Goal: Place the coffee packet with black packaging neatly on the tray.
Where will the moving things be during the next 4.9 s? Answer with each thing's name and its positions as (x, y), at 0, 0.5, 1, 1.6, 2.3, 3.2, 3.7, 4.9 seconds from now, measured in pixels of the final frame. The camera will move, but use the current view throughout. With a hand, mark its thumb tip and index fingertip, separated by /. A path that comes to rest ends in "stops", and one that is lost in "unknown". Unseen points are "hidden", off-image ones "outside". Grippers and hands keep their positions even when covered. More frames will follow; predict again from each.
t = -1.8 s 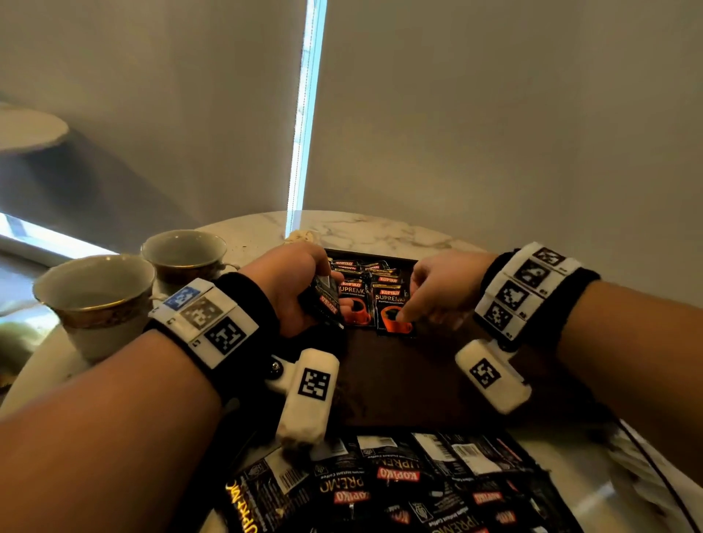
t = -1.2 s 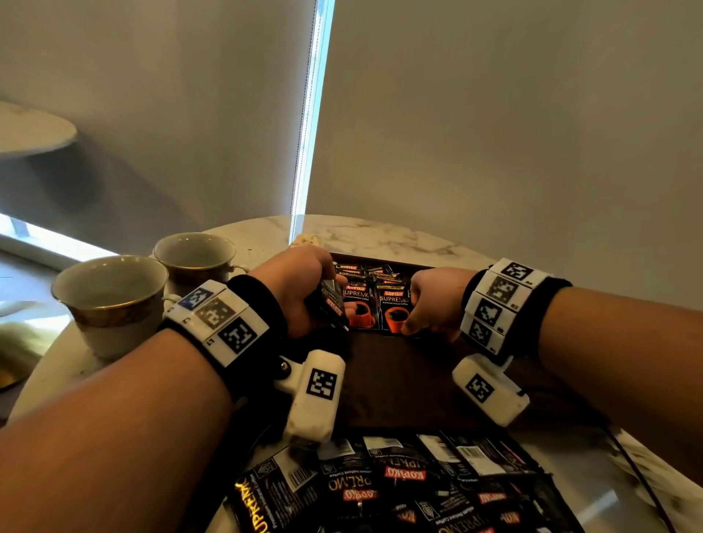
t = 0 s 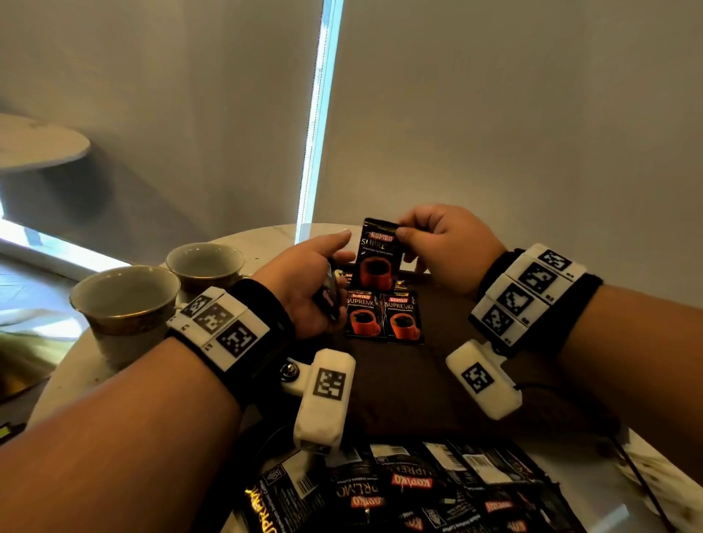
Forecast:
black coffee packet: (378, 256) (363, 269) (371, 284) (363, 315) (359, 317) (367, 326) stops
black coffee packet: (328, 295) (332, 294) (324, 297) (317, 292) (317, 293) (342, 272) (364, 262) (407, 319)
left hand: (351, 237)/(366, 263) (354, 262)/(358, 268) (338, 243)/(352, 261) (310, 232)/(331, 246) (311, 233)/(334, 247) (323, 260)/(342, 248) (345, 241)/(351, 261) (375, 294)/(374, 340)
right hand: (397, 231)/(389, 237) (362, 297)/(367, 251) (368, 310)/(366, 272) (370, 340)/(365, 308) (364, 343)/(356, 308) (360, 295)/(357, 254) (379, 237)/(372, 240) (415, 344)/(412, 312)

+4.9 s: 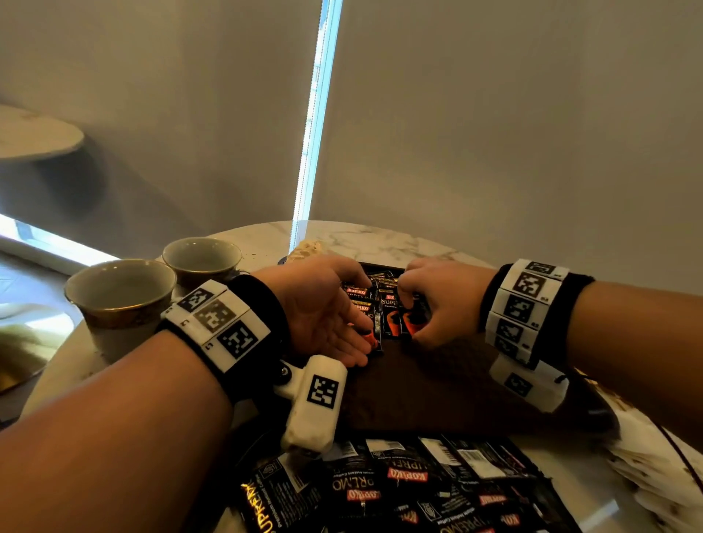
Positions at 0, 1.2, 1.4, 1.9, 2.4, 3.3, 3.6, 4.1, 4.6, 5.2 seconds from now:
stack of black coffee packets: hidden hidden hidden hidden hidden (497, 429) (509, 322) (432, 325) (337, 272) (361, 292)
small bunch of black coffee packets: hidden hidden hidden hidden hidden hidden hidden hidden (439, 481) (482, 420)
left hand: (373, 290)/(371, 336) (366, 289)/(375, 319) (338, 253)/(352, 267) (326, 230)/(339, 241) (395, 201)/(409, 213) (405, 272)/(425, 299) (430, 275)/(439, 316) (446, 253)/(508, 330) (330, 204)/(348, 253) (380, 253)/(389, 272)
right hand: (412, 340)/(409, 309) (398, 323)/(406, 301) (406, 307)/(410, 303) (485, 475)/(442, 394) outside/(431, 440) (532, 423)/(533, 432) (551, 342)/(547, 334) (454, 372)/(460, 379) outside/(383, 441) (481, 417)/(485, 414)

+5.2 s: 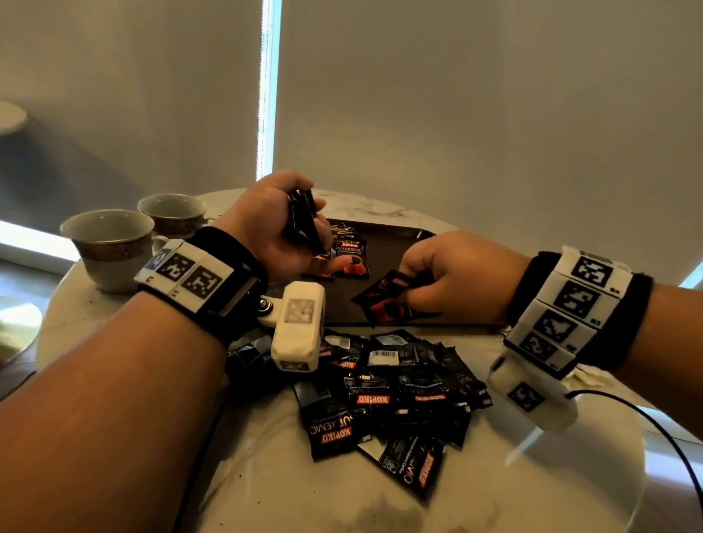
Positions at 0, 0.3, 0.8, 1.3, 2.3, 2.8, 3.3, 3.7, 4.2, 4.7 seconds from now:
stack of black coffee packets: (305, 221) (344, 239) (333, 230) (331, 234) (364, 220) (377, 245) (340, 227) (349, 240) (352, 245) (347, 244)
small bunch of black coffee packets: (392, 297) (412, 222) hidden hidden hidden hidden hidden hidden hidden hidden
small bunch of black coffee packets: hidden hidden (425, 384) (416, 356) (396, 228) hidden hidden hidden hidden hidden
black coffee packet: hidden hidden hidden hidden (404, 328) (404, 328) (397, 329) (409, 254) (369, 242) hidden
left hand: (317, 189)/(325, 204) (353, 205)/(367, 215) (343, 199)/(348, 208) (338, 201)/(345, 210) (365, 170)/(419, 203) (395, 201)/(423, 223) (360, 196)/(353, 207) (360, 208)/(366, 227) (367, 215)/(370, 230) (360, 212)/(358, 224)
right hand: (394, 297)/(396, 295) (414, 219)/(428, 225) (400, 362)/(370, 276) (427, 353)/(388, 340) (381, 236)/(367, 200) (370, 284)/(384, 232) (408, 341)/(404, 308) (425, 256)/(421, 252) (396, 279)/(383, 253) (455, 388)/(405, 349)

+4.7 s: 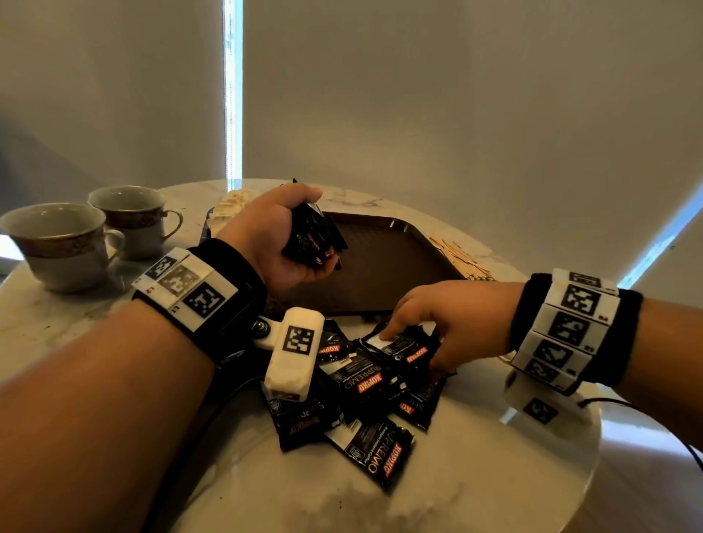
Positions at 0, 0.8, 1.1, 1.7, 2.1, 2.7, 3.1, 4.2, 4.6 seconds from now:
stack of black coffee packets: (313, 233) (314, 237) (316, 239) (329, 219) (330, 220) (317, 219) (317, 226) (337, 220) (340, 204)
small bunch of black coffee packets: (401, 347) (402, 312) (406, 262) (346, 212) hidden hidden hidden hidden hidden
left hand: (324, 199)/(324, 213) (325, 204)/(325, 217) (327, 201)/(327, 215) (334, 180)/(361, 207) (338, 172)/(368, 201) (331, 195)/(338, 204) (327, 197)/(338, 204) (339, 174)/(377, 197) (331, 176)/(377, 196)
right hand: (424, 372)/(375, 336) (410, 319)/(396, 319) (415, 269)/(415, 276) (339, 252)/(332, 192) (325, 241)/(350, 211) (370, 257)/(374, 253) (420, 370)/(395, 336) (326, 270)/(344, 200) (323, 251)/(350, 189)

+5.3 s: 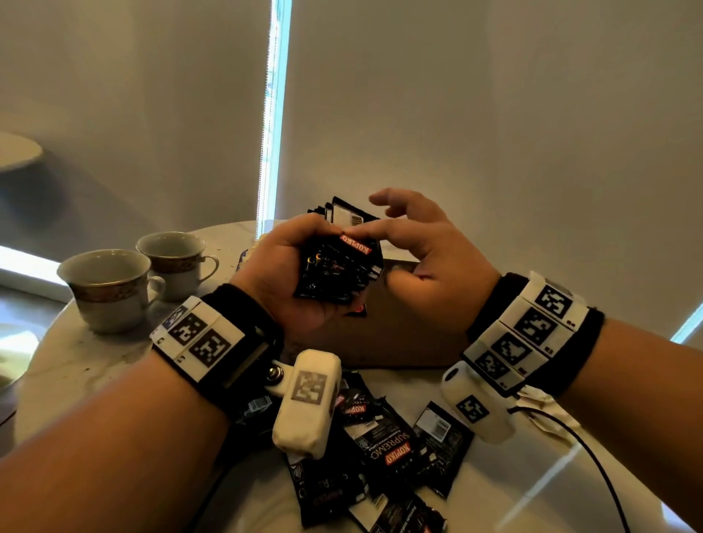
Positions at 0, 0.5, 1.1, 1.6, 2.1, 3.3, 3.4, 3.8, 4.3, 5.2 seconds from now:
stack of black coffee packets: (338, 255) (297, 242) (256, 239) (245, 244) (230, 219) (222, 212) (229, 215) (244, 232) (244, 241) (225, 223)
black coffee packet: (349, 262) (364, 204) (303, 214) (257, 223) (257, 225) (229, 270) (235, 277) stops
black coffee packet: hidden hidden hidden hidden hidden hidden hidden (258, 225) (282, 213) (288, 237)
left hand: (341, 231)/(363, 241) (305, 205)/(325, 219) (277, 223)/(296, 231) (264, 226)/(274, 228) (238, 199)/(241, 206) (217, 192)/(230, 187) (224, 195)/(240, 196) (242, 203)/(263, 212) (262, 209)/(278, 219) (234, 196)/(233, 201)
right hand: (390, 272)/(343, 228) (375, 218)/(359, 208) (325, 228)/(328, 199) (278, 264)/(284, 235) (277, 252)/(284, 231) (249, 280)/(256, 260) (260, 259)/(264, 238) (275, 228)/(250, 203) (291, 192)/(289, 211) (288, 264)/(288, 234)

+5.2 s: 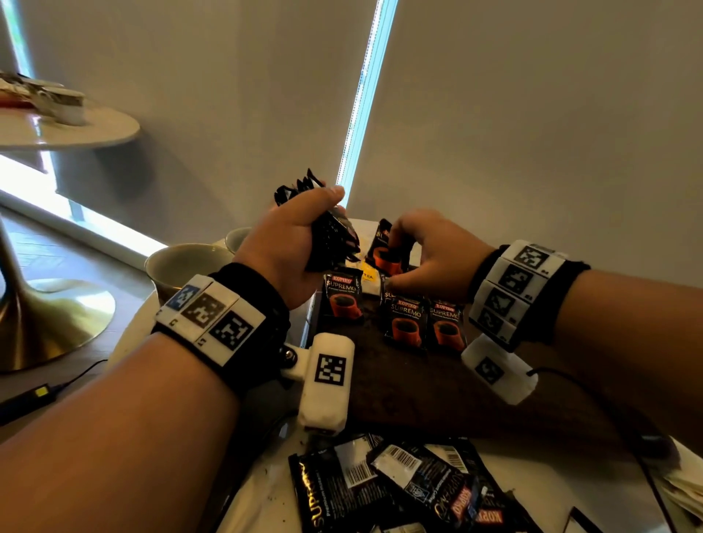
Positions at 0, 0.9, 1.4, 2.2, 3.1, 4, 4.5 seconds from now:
stack of black coffee packets: (328, 227) (328, 227) (344, 237) (339, 248) (347, 252) (316, 217) (319, 219)
black coffee packet: (389, 248) (365, 296) stops
black coffee packet: hidden hidden (357, 229) (402, 220) (395, 237) (343, 304) (340, 306)
left hand: (343, 196)/(344, 203) (332, 185)/(343, 200) (346, 199)/(359, 205) (348, 227)/(361, 206) (380, 229)/(394, 238) (328, 168)/(321, 177) (330, 168)/(331, 189)
right hand: (386, 282)/(389, 245) (364, 311)/(362, 287) (382, 268)/(368, 189) (427, 206)/(409, 197) (388, 275)/(394, 242) (338, 327)/(332, 287) (346, 320)/(344, 286)

